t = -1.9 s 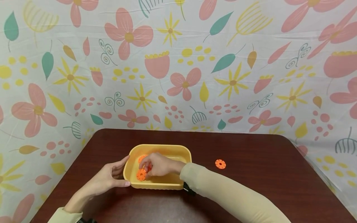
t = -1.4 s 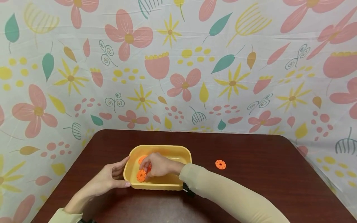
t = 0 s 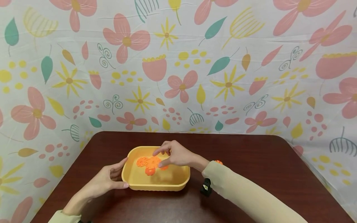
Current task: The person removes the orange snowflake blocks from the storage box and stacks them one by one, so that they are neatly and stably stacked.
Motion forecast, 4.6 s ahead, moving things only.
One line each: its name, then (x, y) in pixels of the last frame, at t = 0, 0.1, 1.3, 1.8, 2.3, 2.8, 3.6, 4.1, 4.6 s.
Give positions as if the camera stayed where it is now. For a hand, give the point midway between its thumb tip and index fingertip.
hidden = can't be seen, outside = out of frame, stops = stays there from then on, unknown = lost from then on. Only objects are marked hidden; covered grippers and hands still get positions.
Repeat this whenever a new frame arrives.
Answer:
orange snowflake block: (156, 162) (159, 160) (211, 159) (219, 164) stops
right hand: (161, 161) (165, 160) (218, 159) (228, 163) (227, 164) stops

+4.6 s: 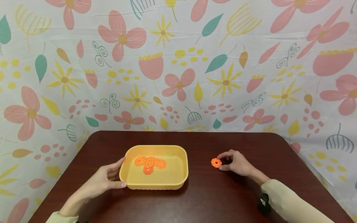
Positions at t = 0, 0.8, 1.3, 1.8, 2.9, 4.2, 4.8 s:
orange snowflake block: (162, 164) (162, 164) (162, 164) (162, 164) (162, 164) (159, 169) (158, 171)
right hand: (224, 163) (221, 160) (204, 158) (184, 159) (166, 166) (164, 170) (165, 172)

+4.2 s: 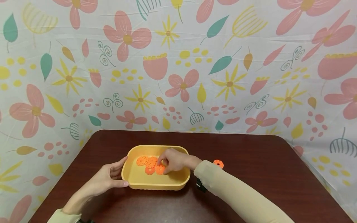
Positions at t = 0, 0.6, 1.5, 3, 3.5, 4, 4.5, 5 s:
orange snowflake block: (161, 170) (160, 171) (160, 169) (168, 162) (187, 158) (204, 156) (218, 160) (221, 162)
right hand: (166, 171) (167, 172) (167, 171) (174, 163) (192, 159) (210, 156) (224, 160) (228, 162)

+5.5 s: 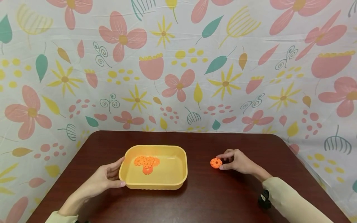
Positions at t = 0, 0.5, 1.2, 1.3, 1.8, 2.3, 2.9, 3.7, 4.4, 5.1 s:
right hand: (224, 163) (223, 163) (222, 163) (222, 163) (223, 162) (218, 161) (196, 157) (163, 165) (156, 176) (155, 175)

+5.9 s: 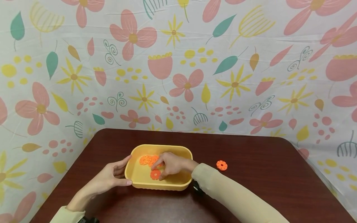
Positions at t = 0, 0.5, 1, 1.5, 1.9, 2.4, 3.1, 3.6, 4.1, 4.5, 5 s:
dark orange snowflake block: (156, 175) (157, 174) (157, 173) (156, 175) (157, 174) (162, 165) (180, 163) (198, 160) (218, 159) (226, 161) (224, 164)
right hand: (161, 176) (162, 176) (161, 175) (162, 177) (163, 175) (168, 166) (185, 163) (204, 161) (223, 159) (231, 161) (230, 164)

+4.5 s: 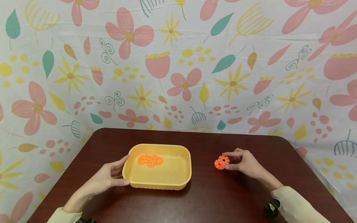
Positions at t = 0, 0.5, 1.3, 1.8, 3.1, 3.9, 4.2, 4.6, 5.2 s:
right hand: (229, 161) (228, 163) (226, 163) (226, 164) (224, 164) (198, 160) (184, 159) (170, 161) (161, 162)

